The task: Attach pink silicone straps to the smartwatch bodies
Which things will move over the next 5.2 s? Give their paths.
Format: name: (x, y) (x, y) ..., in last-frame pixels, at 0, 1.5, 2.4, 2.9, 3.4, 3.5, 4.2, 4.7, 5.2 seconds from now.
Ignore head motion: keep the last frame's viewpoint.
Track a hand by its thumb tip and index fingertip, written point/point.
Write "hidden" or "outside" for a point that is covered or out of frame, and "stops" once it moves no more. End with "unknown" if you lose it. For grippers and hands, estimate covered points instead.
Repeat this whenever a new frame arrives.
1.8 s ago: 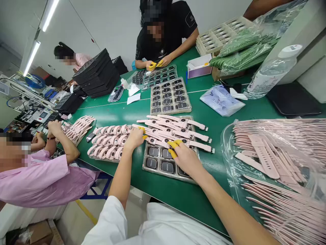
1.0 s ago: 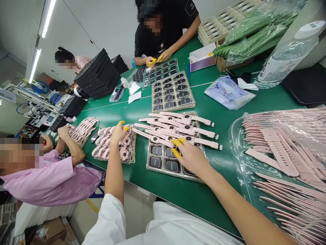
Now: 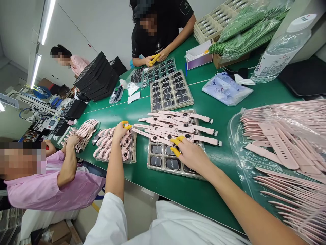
left hand: (131, 126)/(128, 123) (118, 134)/(127, 128) (120, 132)/(127, 127) (121, 132)/(127, 128) (149, 142)/(151, 135) (149, 143)/(151, 137) (188, 155)/(189, 149) (189, 152)/(189, 152) (196, 151)/(194, 149)
right hand: (175, 147)/(171, 141) (175, 146)/(171, 141) (175, 146)/(172, 140) (175, 146)/(172, 140) (180, 147)/(171, 141) (180, 147)/(172, 142) (257, 122)/(253, 113) (254, 132)/(247, 117) (247, 135)/(243, 117)

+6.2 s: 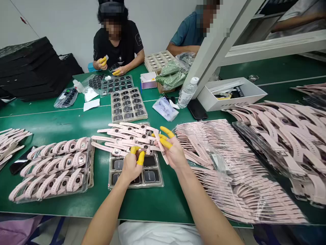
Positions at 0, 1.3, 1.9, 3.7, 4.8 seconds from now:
black smartwatch body: (138, 154) (134, 146) (136, 145) (129, 143) (139, 152)
pink silicone strap: (161, 146) (146, 147) (148, 146) (145, 155) (149, 164)
left hand: (142, 153)/(143, 150) (136, 149)/(136, 140) (138, 149)/(137, 140) (132, 148)/(129, 139) (138, 154)/(143, 146)
right hand: (159, 138)/(160, 128) (139, 152)/(138, 138) (140, 146)/(141, 139) (136, 152)/(141, 152) (140, 153)/(143, 156)

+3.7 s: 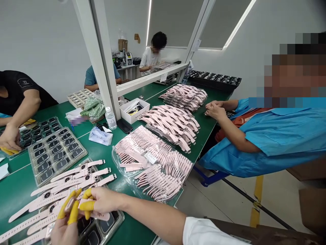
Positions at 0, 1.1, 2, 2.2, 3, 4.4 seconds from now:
black smartwatch body: (73, 203) (83, 208) (84, 208) (83, 208) (75, 208) (101, 210)
pink silicone strap: (91, 208) (94, 218) (93, 220) (93, 220) (86, 202) (115, 201)
left hand: (75, 208)/(71, 198) (81, 213)/(84, 198) (81, 213)/(84, 196) (82, 215)/(84, 196) (73, 217)/(71, 197) (82, 230)/(83, 228)
right hand: (75, 215)/(84, 207) (77, 213)/(87, 212) (77, 212)/(90, 211) (78, 213)/(90, 210) (85, 209)/(94, 206) (123, 172)/(123, 173)

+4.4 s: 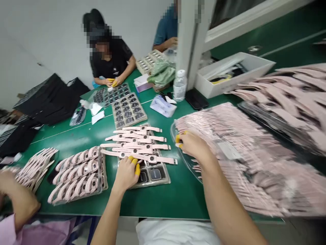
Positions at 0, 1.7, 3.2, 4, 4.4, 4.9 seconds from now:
black smartwatch body: (133, 163) (141, 149) (146, 148) (144, 147) (117, 145) (145, 147)
pink silicone strap: (179, 143) (165, 146) (151, 150) (158, 158) (155, 155) (153, 163)
left hand: (138, 164)/(139, 163) (146, 145)/(149, 147) (145, 150)/(150, 142) (148, 149)/(146, 142) (120, 141)/(120, 143) (146, 151)/(149, 140)
right hand: (180, 143)/(178, 144) (165, 131)/(168, 137) (147, 146)/(152, 152) (146, 143)/(150, 149) (143, 150)/(150, 156) (142, 149)/(147, 153)

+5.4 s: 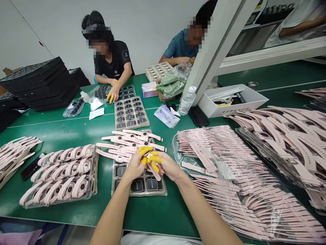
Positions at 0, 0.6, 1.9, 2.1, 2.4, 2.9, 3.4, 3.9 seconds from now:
black smartwatch body: (147, 156) (146, 153) (149, 155) (149, 156) (149, 157) (146, 155) (133, 163) (134, 164)
pink silicone strap: (155, 171) (155, 169) (155, 172) (155, 172) (156, 173) (155, 158) (144, 164) (144, 168)
left hand: (146, 157)/(153, 148) (145, 156)/(150, 146) (147, 156)/(153, 149) (150, 158)/(154, 150) (149, 158)/(155, 151) (145, 157)/(148, 146) (122, 166)/(124, 164) (124, 165)/(125, 163)
right hand: (147, 158)/(148, 160) (147, 155)/(150, 159) (149, 154)/(154, 161) (149, 156)/(153, 162) (149, 157)/(153, 162) (150, 154)/(151, 159) (149, 166)/(151, 171) (149, 168)/(149, 169)

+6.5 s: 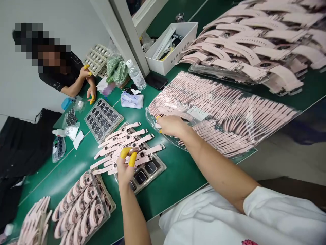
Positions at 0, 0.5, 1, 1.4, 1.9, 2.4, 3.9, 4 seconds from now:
black smartwatch body: (129, 154) (120, 163) (122, 161) (124, 161) (124, 160) (126, 160) (129, 156) (129, 157)
pink silicone strap: (159, 127) (156, 134) (142, 146) (140, 157) (141, 154) (141, 152) (138, 159) (138, 159)
left hand: (134, 154)/(134, 151) (121, 160)/(126, 158) (121, 159)/(125, 157) (124, 158)/(125, 157) (125, 158)/(127, 156) (126, 157)/(128, 156) (131, 158)/(129, 148) (130, 157)/(129, 148)
right hand: (163, 131)/(160, 126) (157, 136)/(157, 134) (133, 142)/(137, 137) (127, 147)/(134, 154) (129, 143)/(134, 151) (129, 141)/(134, 146) (123, 155)/(131, 159) (122, 155)/(131, 159)

